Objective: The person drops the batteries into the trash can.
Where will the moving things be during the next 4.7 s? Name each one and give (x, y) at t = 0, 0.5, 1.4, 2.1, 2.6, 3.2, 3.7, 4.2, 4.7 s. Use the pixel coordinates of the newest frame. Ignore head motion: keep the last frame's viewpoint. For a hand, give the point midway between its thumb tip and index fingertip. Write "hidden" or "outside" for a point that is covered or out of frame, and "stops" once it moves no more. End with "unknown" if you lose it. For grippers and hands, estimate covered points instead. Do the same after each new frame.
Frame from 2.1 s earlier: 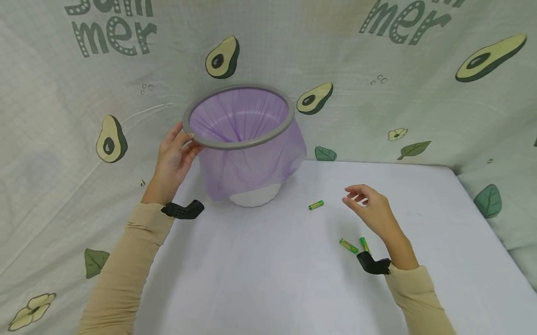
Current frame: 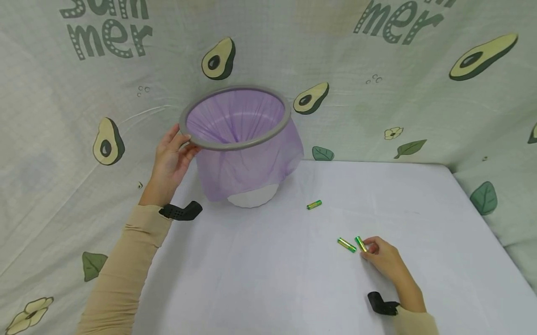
green and yellow battery: (362, 245) (361, 244) (354, 222) (310, 171) (277, 142) (246, 133) (231, 140) (219, 141) hidden
right hand: (368, 252) (370, 251) (363, 220) (320, 167) (286, 136) (251, 127) (234, 135) (221, 137) (219, 139)

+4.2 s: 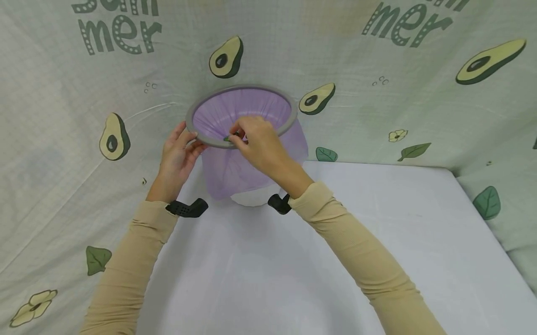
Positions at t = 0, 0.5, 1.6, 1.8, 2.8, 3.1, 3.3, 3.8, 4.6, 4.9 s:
right hand: (229, 135) (227, 136) (309, 165) (324, 180) (348, 226) (350, 237) (352, 244) (355, 250) stops

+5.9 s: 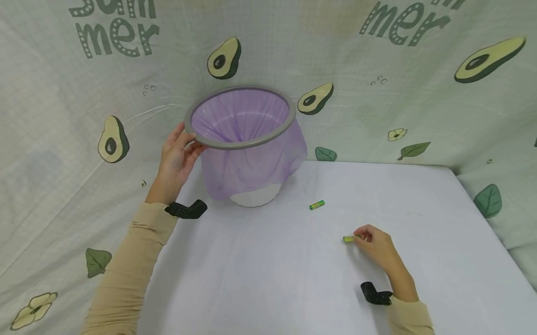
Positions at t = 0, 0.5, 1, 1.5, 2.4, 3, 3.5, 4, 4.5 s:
green and yellow battery: (350, 239) (349, 227) (342, 214) (330, 194) (300, 148) (282, 133) (270, 131) hidden hidden
right hand: (359, 239) (358, 227) (351, 214) (340, 194) (310, 146) (290, 130) (277, 128) (273, 132) (290, 141)

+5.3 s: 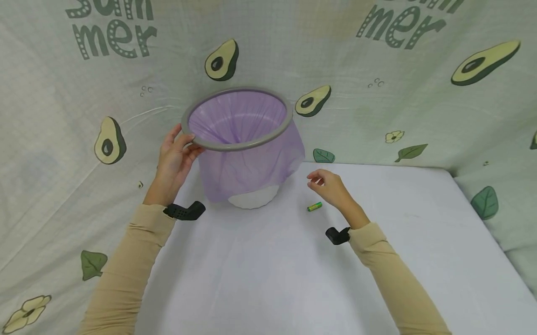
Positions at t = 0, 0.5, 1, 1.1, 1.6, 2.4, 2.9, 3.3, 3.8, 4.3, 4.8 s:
green and yellow battery: (314, 207) (314, 207) (314, 207) (314, 207) (315, 206) (316, 210) (319, 208) (323, 195) (313, 162) (291, 135) (274, 129)
right hand: (311, 182) (316, 195) (320, 203) (321, 205) (319, 209) (322, 214) (324, 209) (326, 194) (318, 157) (301, 128) (283, 124)

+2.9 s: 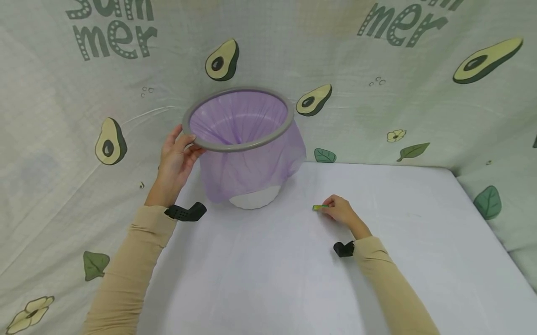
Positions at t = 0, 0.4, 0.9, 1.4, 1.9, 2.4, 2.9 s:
green and yellow battery: (321, 207) (324, 194) (315, 160) (292, 132) (275, 127) hidden hidden
right hand: (326, 209) (327, 194) (319, 157) (302, 127) (283, 123) (282, 125) (288, 139)

